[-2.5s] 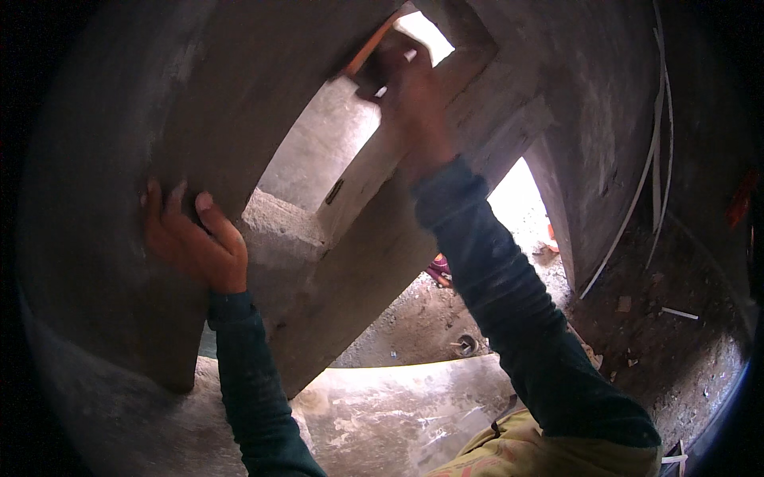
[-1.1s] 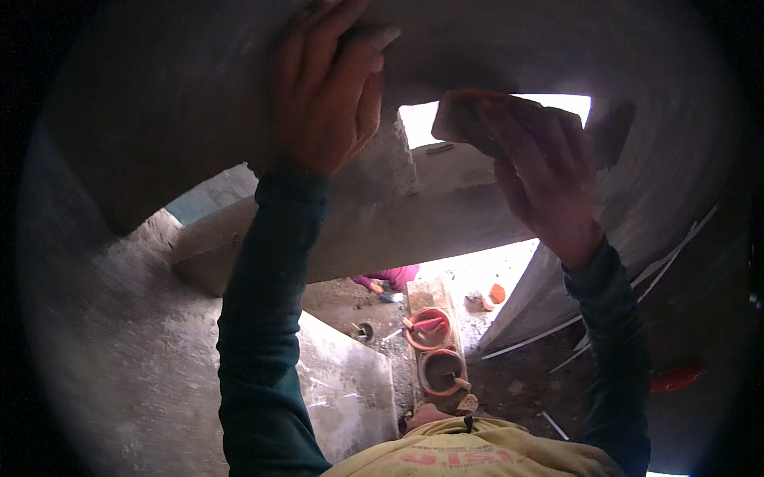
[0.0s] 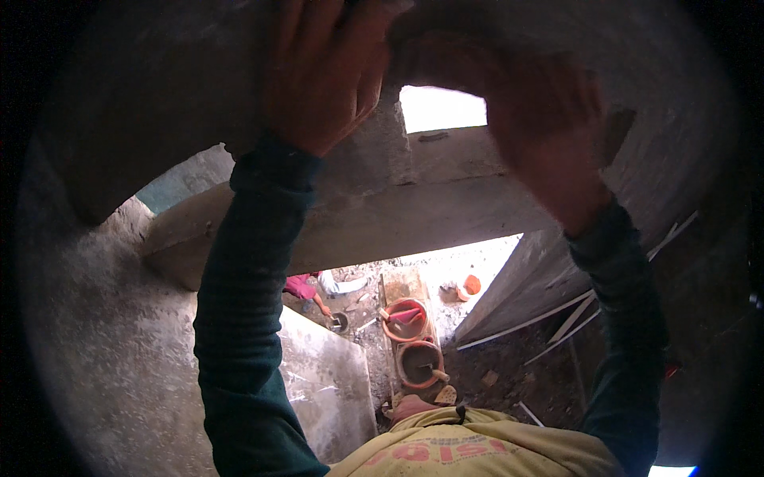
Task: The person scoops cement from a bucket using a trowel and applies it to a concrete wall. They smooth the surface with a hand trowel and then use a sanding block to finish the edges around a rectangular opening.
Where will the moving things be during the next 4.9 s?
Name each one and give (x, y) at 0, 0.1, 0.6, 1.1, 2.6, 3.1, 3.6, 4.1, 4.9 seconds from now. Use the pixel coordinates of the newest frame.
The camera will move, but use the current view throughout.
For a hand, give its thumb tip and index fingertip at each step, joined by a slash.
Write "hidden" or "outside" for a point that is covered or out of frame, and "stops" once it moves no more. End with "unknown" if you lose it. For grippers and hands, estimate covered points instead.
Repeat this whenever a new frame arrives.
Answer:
orange-edged sanding block (hand float): (466, 66) (573, 71) (487, 125) (448, 102) (544, 103) (587, 102) (574, 112) (573, 99) (632, 105)
left hand: (372, 21)/outside (372, 22)/(389, 0) (352, 23)/(374, 3) (372, 19)/(368, 1) (347, 28)/(343, 3) (352, 27)/outside (350, 30)/(335, 4) (349, 32)/(327, 6) (353, 35)/(327, 8)
right hand: (517, 105)/(502, 76) (567, 101)/(567, 75) (477, 164)/(489, 136) (462, 115)/(459, 97) (544, 126)/(550, 107) (573, 108)/(578, 96) (569, 122)/(575, 109) (551, 109)/(562, 97) (636, 112)/(649, 113)

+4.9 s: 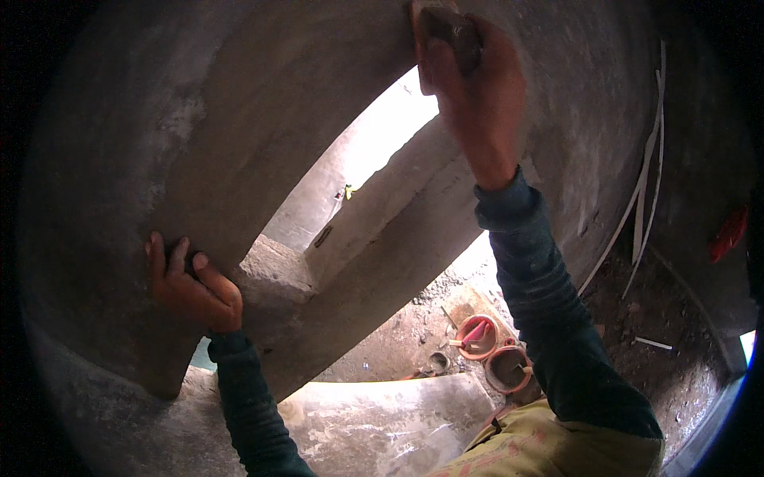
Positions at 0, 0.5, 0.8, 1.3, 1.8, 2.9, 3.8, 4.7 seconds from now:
orange-edged sanding block (hand float): (442, 42) (386, 68) (272, 179) (402, 63) (342, 126) (322, 112) (279, 234) (316, 176)
left hand: (195, 259)/(179, 242) (195, 252)/(181, 239) (193, 257)/(182, 238) (195, 264)/(185, 237) (189, 256)/(184, 230) (181, 244)/(179, 225) (187, 220)/(182, 200) (189, 224)/(180, 202)
right hand: (449, 45)/(471, 24) (378, 92)/(404, 53) (285, 207)/(283, 162) (384, 85)/(410, 49) (345, 176)/(328, 124) (363, 116)/(335, 106) (291, 241)/(287, 217) (340, 189)/(333, 166)

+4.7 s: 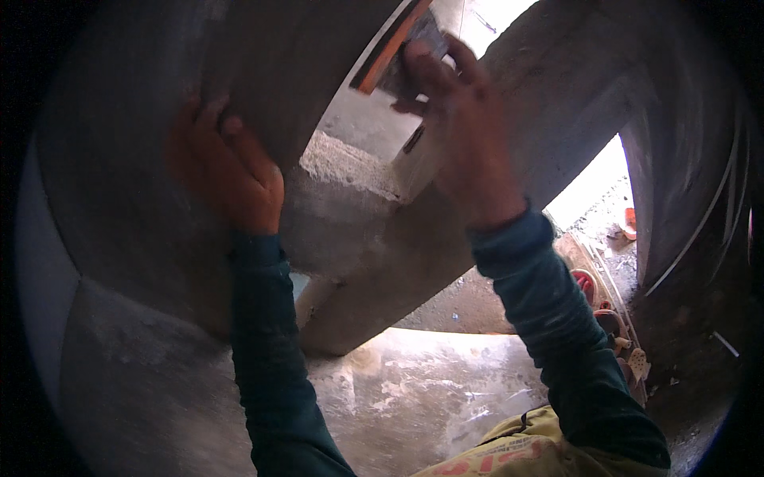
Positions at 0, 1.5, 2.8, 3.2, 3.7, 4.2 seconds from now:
orange-edged sanding block (hand float): (396, 50) outside (397, 25) (377, 49) (356, 74) (396, 119)
left hand: (235, 122)/(226, 101) (228, 132)/(214, 117) (229, 138)/(215, 126) (230, 137)/(213, 124) (226, 128)/(214, 115) (228, 129)/(213, 110)
right hand: (429, 56)/(418, 45) outside (425, 12)/(416, 11) (396, 50)/(391, 48) (376, 78)/(365, 78) (406, 141)/(405, 103)

